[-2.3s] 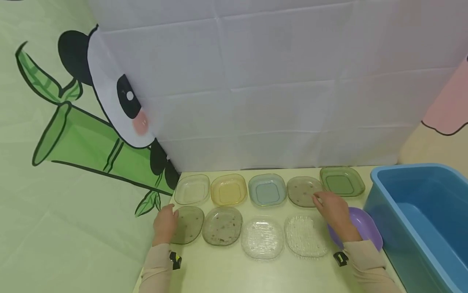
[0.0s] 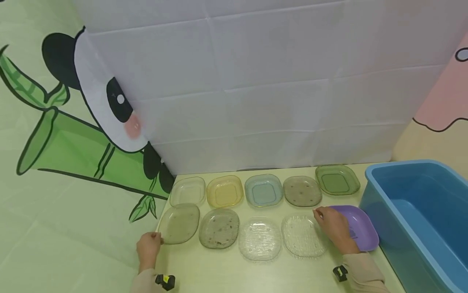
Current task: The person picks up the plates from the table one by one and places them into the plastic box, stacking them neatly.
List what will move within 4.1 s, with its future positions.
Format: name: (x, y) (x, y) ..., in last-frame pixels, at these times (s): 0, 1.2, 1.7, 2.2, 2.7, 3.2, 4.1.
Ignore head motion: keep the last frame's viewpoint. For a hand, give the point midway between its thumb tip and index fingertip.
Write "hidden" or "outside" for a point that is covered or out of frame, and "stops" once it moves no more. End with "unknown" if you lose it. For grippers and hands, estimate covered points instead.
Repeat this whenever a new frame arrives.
smoky speckled clear plate: (179, 224) (231, 212) (251, 213) (271, 217) (280, 217) (287, 216) (288, 221)
left hand: (153, 236) (207, 225) (227, 225) (245, 226) (255, 226) (263, 226) (264, 230)
right hand: (308, 212) (308, 212) (303, 212) (298, 212) (296, 213) (298, 213) (302, 220)

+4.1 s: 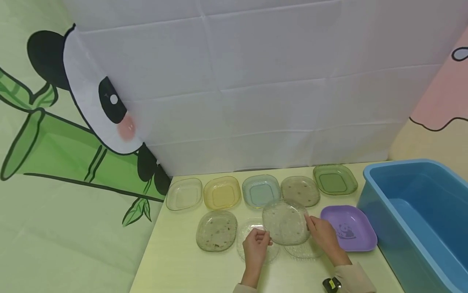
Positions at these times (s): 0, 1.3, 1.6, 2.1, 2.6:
smoky speckled clear plate: (286, 222) (289, 205) (290, 193) (299, 167) (333, 157)
left hand: (262, 232) (248, 232) (248, 237) (249, 239) (245, 237)
right hand: (300, 221) (304, 203) (306, 190) (316, 164) (349, 152)

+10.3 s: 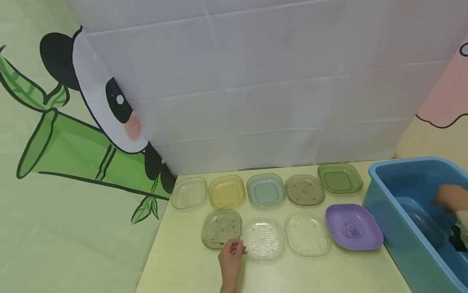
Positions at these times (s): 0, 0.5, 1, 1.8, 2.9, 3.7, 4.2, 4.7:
left hand: (236, 240) (231, 242) (228, 245) (224, 247) (209, 236) (199, 224) (193, 227) (193, 233)

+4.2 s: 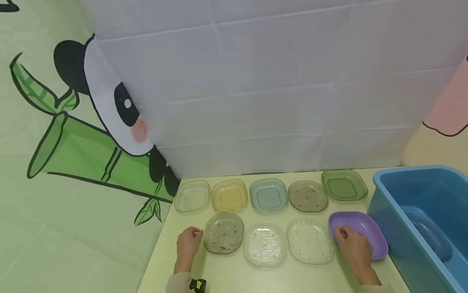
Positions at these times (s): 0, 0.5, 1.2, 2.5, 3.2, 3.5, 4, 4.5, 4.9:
smoky speckled clear plate: (224, 234) (224, 234) (224, 234) (223, 233) (223, 233) (219, 234) (219, 230) (222, 223) (230, 221)
left hand: (195, 230) (195, 236) (195, 240) (198, 243) (197, 243) (194, 244) (194, 240) (200, 236) (207, 233)
right hand: (332, 232) (331, 234) (331, 236) (332, 239) (334, 241) stops

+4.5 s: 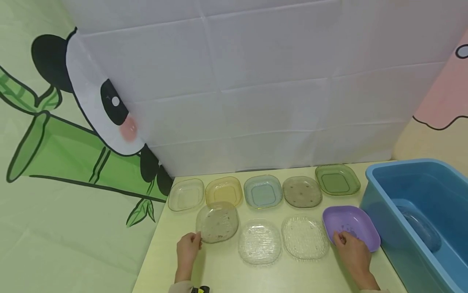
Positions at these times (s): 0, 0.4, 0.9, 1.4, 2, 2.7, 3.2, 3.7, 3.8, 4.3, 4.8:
smoky speckled clear plate: (217, 222) (225, 220) (238, 219) (258, 221) (277, 215) (279, 210) (280, 210) (282, 212) (282, 213) (281, 213) (284, 202)
left hand: (195, 236) (202, 232) (215, 231) (234, 234) (251, 227) (254, 222) stops
right hand: (330, 237) (330, 237) (328, 239) (325, 238) (325, 237) (313, 215) (299, 212) (297, 212) (297, 213) (297, 213) (301, 204)

